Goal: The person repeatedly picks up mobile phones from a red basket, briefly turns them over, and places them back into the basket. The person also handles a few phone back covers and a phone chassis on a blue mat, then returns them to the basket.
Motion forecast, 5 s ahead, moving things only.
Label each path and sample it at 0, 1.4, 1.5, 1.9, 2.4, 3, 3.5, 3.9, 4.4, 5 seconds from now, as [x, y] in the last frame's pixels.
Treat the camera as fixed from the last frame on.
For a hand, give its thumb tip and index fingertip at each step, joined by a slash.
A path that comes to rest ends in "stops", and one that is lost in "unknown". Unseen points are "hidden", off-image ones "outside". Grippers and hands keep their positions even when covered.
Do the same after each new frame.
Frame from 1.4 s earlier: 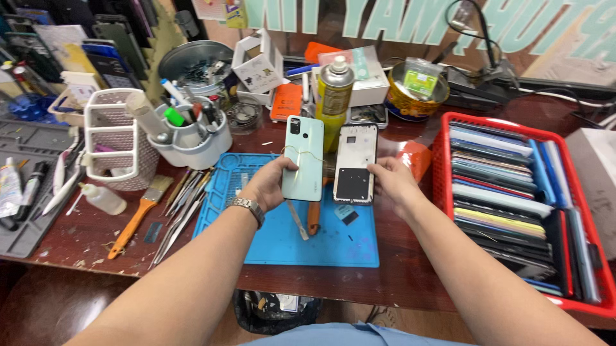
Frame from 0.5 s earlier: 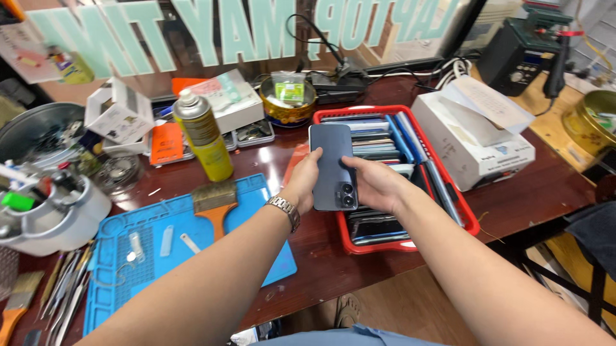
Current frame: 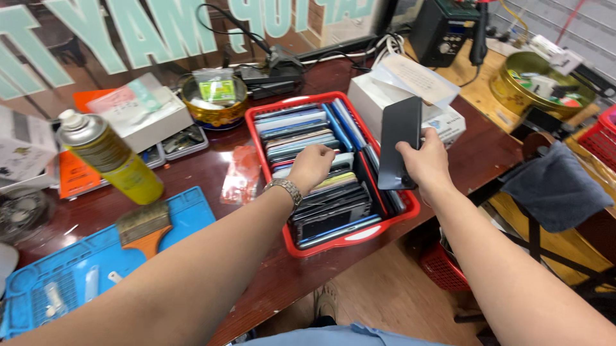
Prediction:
dark gray phone chassis: [399, 143] [392, 155] [394, 157] [391, 158] [389, 153] [343, 178] stops
blue Realme phone: [337, 127] [337, 127] [337, 127] [337, 127] [346, 130] [349, 120] [378, 87] [376, 96] [380, 110] [379, 112]
left hand: [331, 153]/[332, 155] [374, 187]/[381, 170] [374, 187]/[382, 170] [374, 189]/[382, 172] [337, 142]/[350, 137] [348, 107]/[354, 98] [363, 56]/[361, 56] [358, 63]/[356, 64] [366, 80]/[363, 81] [365, 86]/[362, 88]
right hand: [399, 145]/[415, 136] [398, 168]/[410, 152] [397, 169]/[410, 155] [394, 172]/[407, 159] [393, 148]/[403, 135] [349, 165]/[349, 151] [389, 94]/[382, 84] [386, 101]/[381, 90] [390, 118]/[383, 110] [388, 118]/[381, 111]

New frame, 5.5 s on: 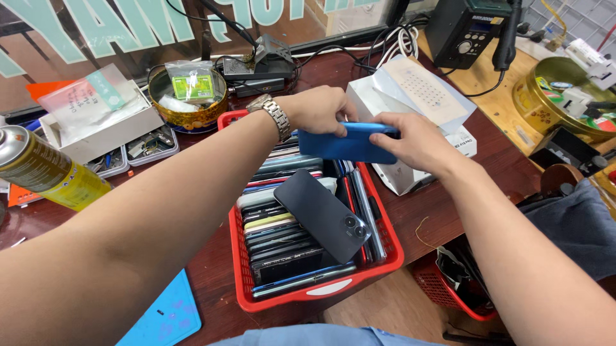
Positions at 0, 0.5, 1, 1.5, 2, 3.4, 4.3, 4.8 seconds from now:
dark gray phone chassis: [321, 215] [321, 215] [321, 215] [321, 215] [333, 210] [397, 207] [381, 197] [415, 199]
blue Realme phone: [347, 143] [330, 130] [323, 141] [323, 148] stops
left hand: [340, 132]/[348, 123] [306, 157]/[298, 130] [307, 158]/[298, 130] [296, 146]/[285, 119] [294, 169]/[292, 171] [347, 235]/[364, 208] [356, 226]/[365, 204] [355, 226]/[365, 202]
right hand: [377, 138]/[380, 108] [341, 134]/[347, 128] [332, 151]/[336, 137] [326, 156]/[333, 146] [332, 208]/[342, 196] [402, 209]/[428, 188] [384, 214]/[409, 176] [417, 203]/[451, 172]

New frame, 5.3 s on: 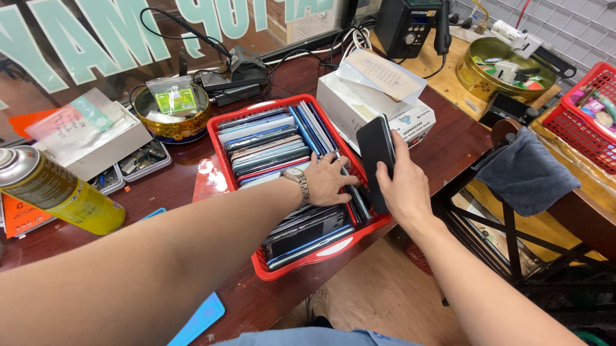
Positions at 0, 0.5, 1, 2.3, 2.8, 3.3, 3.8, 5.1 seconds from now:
dark gray phone chassis: [376, 161] [360, 155] [353, 164] hidden [349, 160] [352, 176] [351, 171] [375, 152]
left hand: [348, 201]/[358, 184] [344, 204]/[358, 186] [339, 210]/[353, 186] [340, 178]/[345, 146] [327, 182]/[332, 157] [289, 175]/[287, 155] [287, 195]/[288, 170] [230, 153]/[231, 148]
right hand: [380, 165]/[397, 131] [366, 164]/[376, 127] [363, 180]/[370, 144] [343, 190]/[353, 151] [355, 167]/[352, 138] [347, 177]/[348, 155] [351, 179]/[361, 159] [393, 151]/[391, 143]

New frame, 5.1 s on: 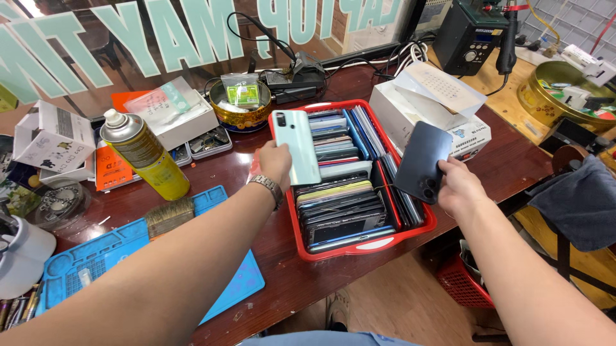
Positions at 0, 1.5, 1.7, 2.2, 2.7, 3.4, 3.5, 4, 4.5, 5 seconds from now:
mint green phone: [295, 147] [336, 184] [336, 184] [336, 184] [336, 184] [337, 186] [336, 188] [354, 143] [312, 82] hidden
dark gray phone chassis: [424, 161] [367, 73] [360, 62] [311, 87] hidden hidden hidden hidden hidden hidden
left hand: [287, 144]/[287, 140] [322, 122]/[309, 114] [324, 120]/[310, 112] [325, 122]/[310, 114] [311, 128]/[298, 108] [326, 190]/[316, 169] [323, 193]/[316, 171] [311, 113]/[307, 114] [327, 127]/[313, 110] [323, 126]/[305, 105]
right hand: [444, 161]/[443, 154] [378, 80]/[380, 67] [369, 69]/[370, 57] [326, 84]/[320, 72] [321, 112]/[314, 107] [355, 177]/[352, 161] [356, 181]/[352, 164] [363, 139]/[358, 134] [329, 83]/[325, 78] [320, 115]/[314, 96]

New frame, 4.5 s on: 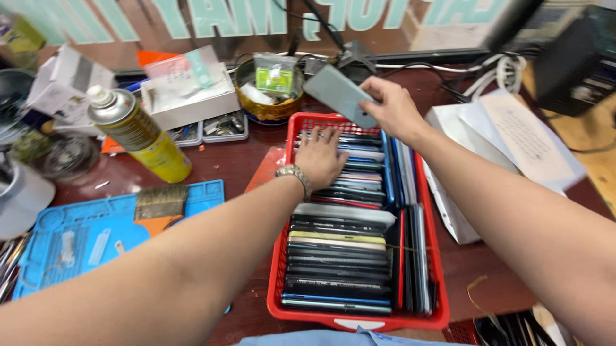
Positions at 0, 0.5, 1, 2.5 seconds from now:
wide brush with orange handle: [159, 215] [159, 215] [159, 215] [126, 211]
left hand: [347, 154]/[337, 128] [341, 153]/[326, 122] [332, 140]/[322, 116] [128, 248]/[102, 223]
right hand: [362, 104]/[359, 96] [342, 139]/[341, 113] [339, 144]/[342, 116] [209, 220]/[217, 212]

